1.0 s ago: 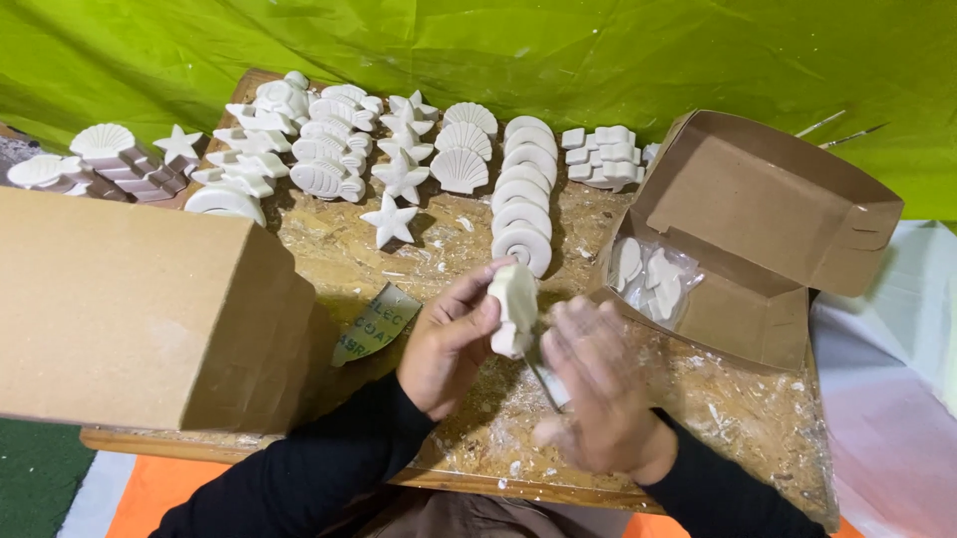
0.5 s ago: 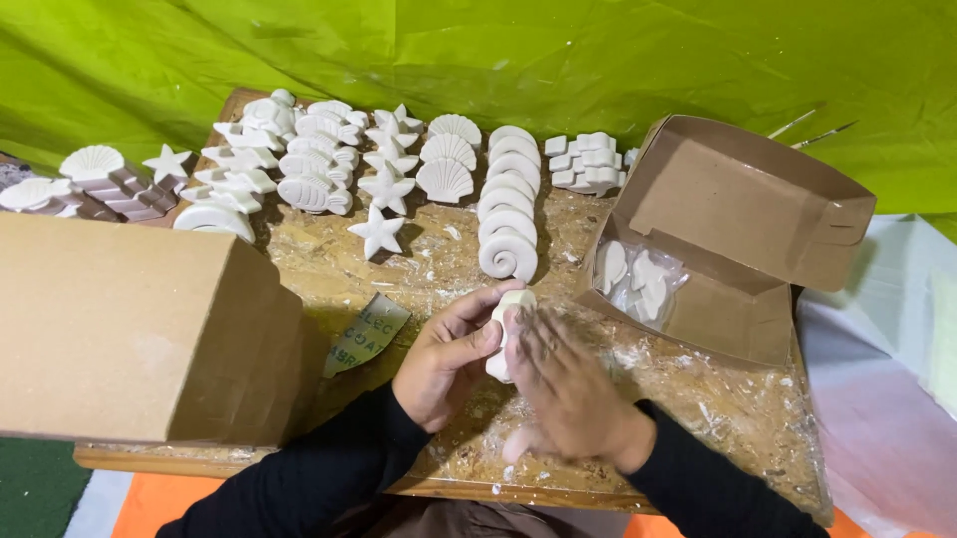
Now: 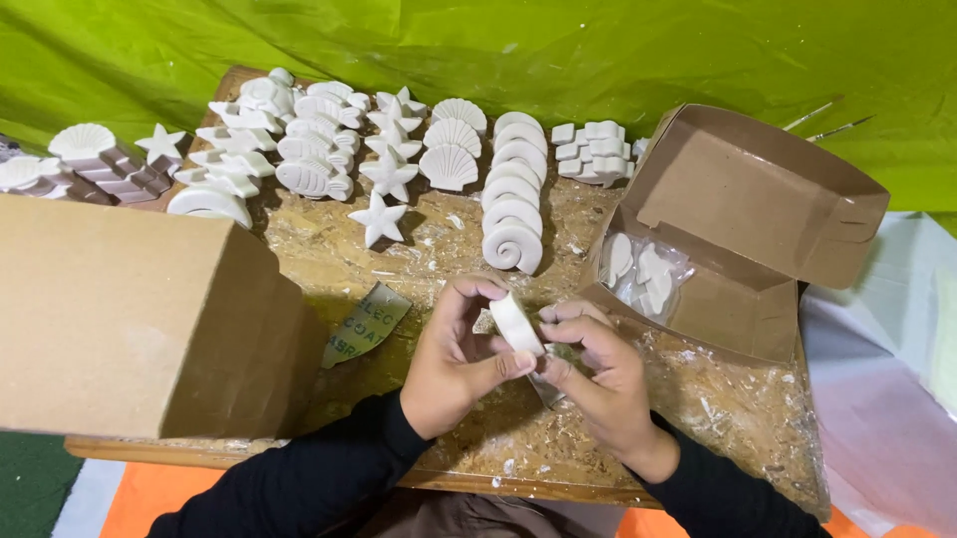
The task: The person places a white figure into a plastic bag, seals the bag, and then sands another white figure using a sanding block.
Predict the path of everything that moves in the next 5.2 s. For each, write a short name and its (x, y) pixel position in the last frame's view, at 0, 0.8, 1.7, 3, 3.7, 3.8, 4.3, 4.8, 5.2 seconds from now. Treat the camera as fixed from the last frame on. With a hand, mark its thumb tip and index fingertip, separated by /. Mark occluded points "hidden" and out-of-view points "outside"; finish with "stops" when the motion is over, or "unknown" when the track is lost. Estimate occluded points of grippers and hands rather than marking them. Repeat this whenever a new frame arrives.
white plaster fish figure: (516, 326) (532, 338) (540, 334) (543, 345) (534, 355) (545, 336) (547, 344) (542, 311) (546, 309)
left hand: (532, 360)/(503, 300) (542, 359)/(521, 297) (547, 356)/(543, 306) (531, 354)/(525, 339) (493, 302)/(499, 344) (504, 321)/(501, 336) (537, 354)/(529, 338) (532, 338)/(523, 293) (531, 348)/(520, 304)
right hand: (542, 362)/(541, 335) (563, 332)/(551, 346) (552, 341)/(547, 296) (561, 353)/(539, 325) (560, 363)/(545, 320) (578, 339)/(560, 302) (578, 331)/(561, 300) (561, 322)/(563, 279) (563, 325)/(573, 270)

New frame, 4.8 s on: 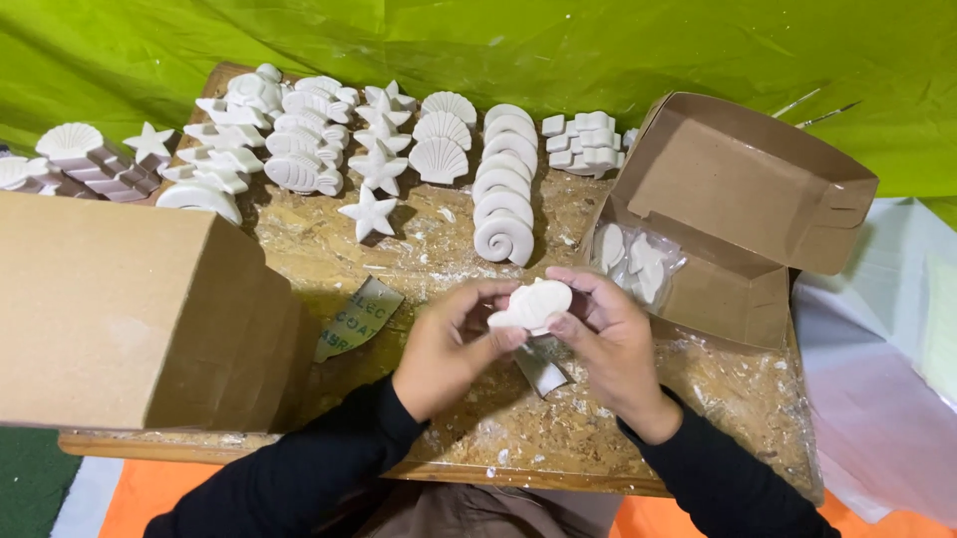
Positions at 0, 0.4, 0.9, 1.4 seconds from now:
white plaster fish figure: (532, 306) (537, 304) (543, 310) (513, 323)
left hand: (522, 333)/(513, 289) (521, 343)/(511, 300) (514, 341)/(513, 313) (503, 327)/(494, 293)
right hand: (550, 317)/(552, 274) (553, 320)/(562, 265) (571, 308)/(562, 276) (535, 349)/(523, 311)

